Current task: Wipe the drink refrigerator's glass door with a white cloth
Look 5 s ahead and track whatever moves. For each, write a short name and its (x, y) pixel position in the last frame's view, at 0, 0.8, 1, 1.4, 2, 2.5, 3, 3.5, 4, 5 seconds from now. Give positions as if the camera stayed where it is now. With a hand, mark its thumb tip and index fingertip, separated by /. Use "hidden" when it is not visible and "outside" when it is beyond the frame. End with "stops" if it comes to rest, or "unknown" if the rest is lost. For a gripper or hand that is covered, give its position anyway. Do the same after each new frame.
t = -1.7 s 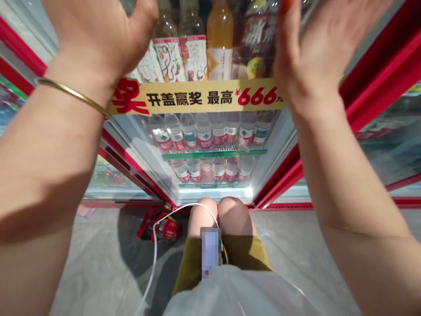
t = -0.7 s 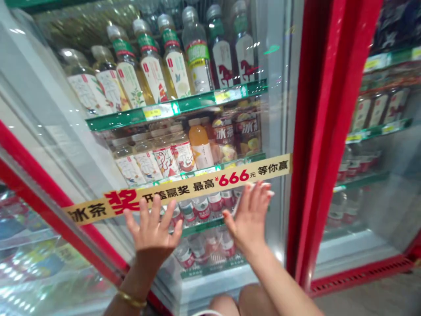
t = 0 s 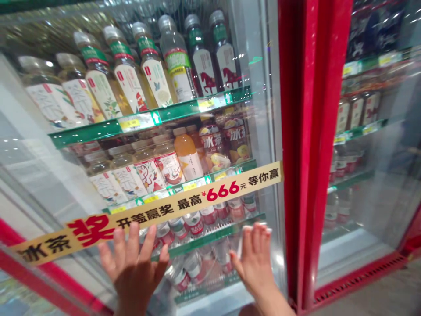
white cloth: (257, 229) (210, 259) (271, 249) (267, 237) (230, 215) (223, 210) (201, 221) (212, 214) (217, 208) (222, 210)
right hand: (229, 246)/(244, 227) (196, 284)/(210, 253) (243, 259)/(265, 246) (246, 245)/(270, 231) (213, 234)/(236, 206) (204, 237)/(213, 207) (193, 249)/(196, 218) (195, 242)/(198, 211) (199, 232)/(202, 203) (208, 218)/(221, 189)

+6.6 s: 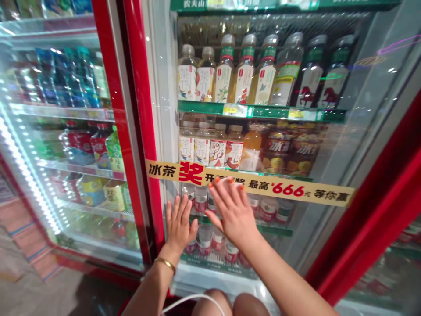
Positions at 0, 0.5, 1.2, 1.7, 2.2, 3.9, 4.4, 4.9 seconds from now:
white cloth: (225, 188) (227, 199) (277, 216) (236, 237) (190, 223) (213, 204) (202, 193) (178, 181)
left hand: (194, 216)/(191, 202) (194, 216)/(192, 202) (193, 217)/(191, 203) (205, 228)/(212, 215) (192, 232)/(190, 212) (223, 225)/(207, 184) (217, 215)/(204, 175) (202, 202)/(183, 166)
right hand: (214, 209)/(219, 185) (209, 211)/(224, 188) (258, 218)/(285, 206) (218, 245)/(221, 224) (274, 234)/(296, 217) unknown

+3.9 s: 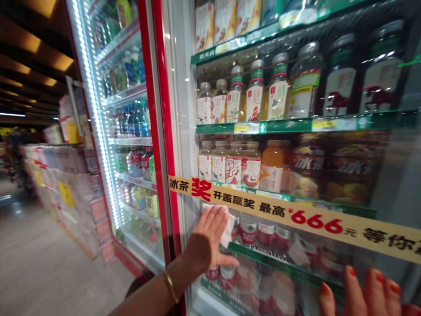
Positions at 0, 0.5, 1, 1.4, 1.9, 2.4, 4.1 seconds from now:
white cloth: (222, 224) (211, 210) (190, 196) (207, 238) (192, 236) (179, 234) (232, 251)
left hand: (234, 251)/(216, 202) (226, 237)/(212, 192) (212, 220)/(194, 183) (224, 259)/(211, 221) (214, 265)/(203, 241) (207, 258)/(197, 234) (231, 257)/(242, 238)

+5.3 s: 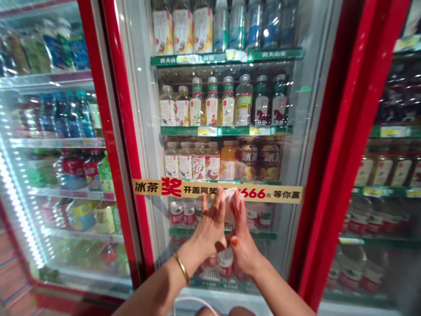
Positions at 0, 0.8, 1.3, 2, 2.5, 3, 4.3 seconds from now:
white cloth: (230, 197) (297, 100) (319, 84) (222, 173) (202, 168) (175, 139) (254, 215)
left hand: (233, 232)/(222, 204) (193, 154)/(189, 128) (193, 154)/(188, 127) (193, 153)/(190, 127) (179, 168)/(170, 143) (174, 171)/(154, 143) (179, 168)/(172, 145)
right hand: (226, 250)/(234, 212) (255, 133)/(282, 98) (262, 138)/(283, 100) (216, 201)/(204, 173) (197, 195)/(183, 168) (175, 164)/(161, 144) (249, 231)/(242, 207)

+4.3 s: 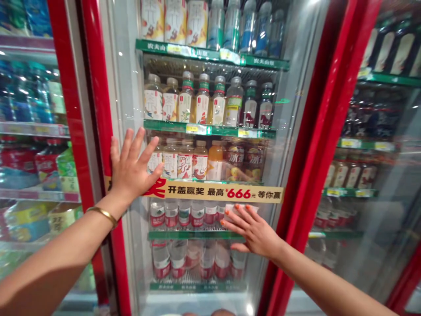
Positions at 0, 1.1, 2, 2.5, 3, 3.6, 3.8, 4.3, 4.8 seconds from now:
white cloth: (239, 213) (260, 261) (224, 220) (243, 247) (227, 233) (230, 232) (264, 220) (261, 220) (239, 213)
left hand: (165, 165)/(157, 139) (162, 170)/(155, 141) (160, 187)/(151, 164) unknown
right hand: (234, 229)/(228, 206) (239, 268)/(259, 257) (197, 234)/(220, 217) (214, 252)/(240, 241) (197, 248)/(223, 230) (204, 245)/(219, 225) (231, 226)/(257, 217) (230, 227)/(255, 216) (208, 228)/(231, 209)

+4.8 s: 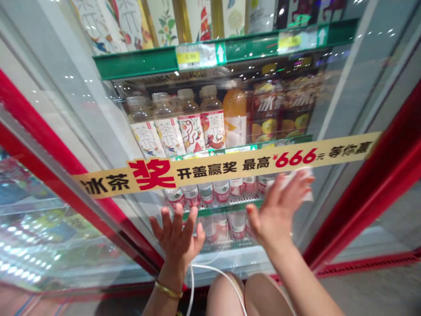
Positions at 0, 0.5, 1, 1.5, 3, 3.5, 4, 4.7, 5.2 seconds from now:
white cloth: (295, 186) (274, 198) (254, 217) (253, 216) (309, 164) (328, 157) (340, 158) (243, 196) (216, 202)
left hand: (196, 220)/(196, 208) (196, 221)/(194, 209) (198, 222)/(194, 208) (197, 219)/(194, 208) (201, 220)/(195, 210) (201, 221)/(194, 211) (199, 220)/(195, 211) (197, 219)/(194, 209) (198, 222)/(189, 213)
right hand: (246, 212)/(280, 183) (242, 223)/(270, 197) (233, 231)/(253, 209) (229, 233)/(243, 209) (265, 187)/(296, 160) (273, 182)/(314, 154) (278, 179)/(323, 153) (222, 221)/(228, 194) (202, 237)/(192, 208)

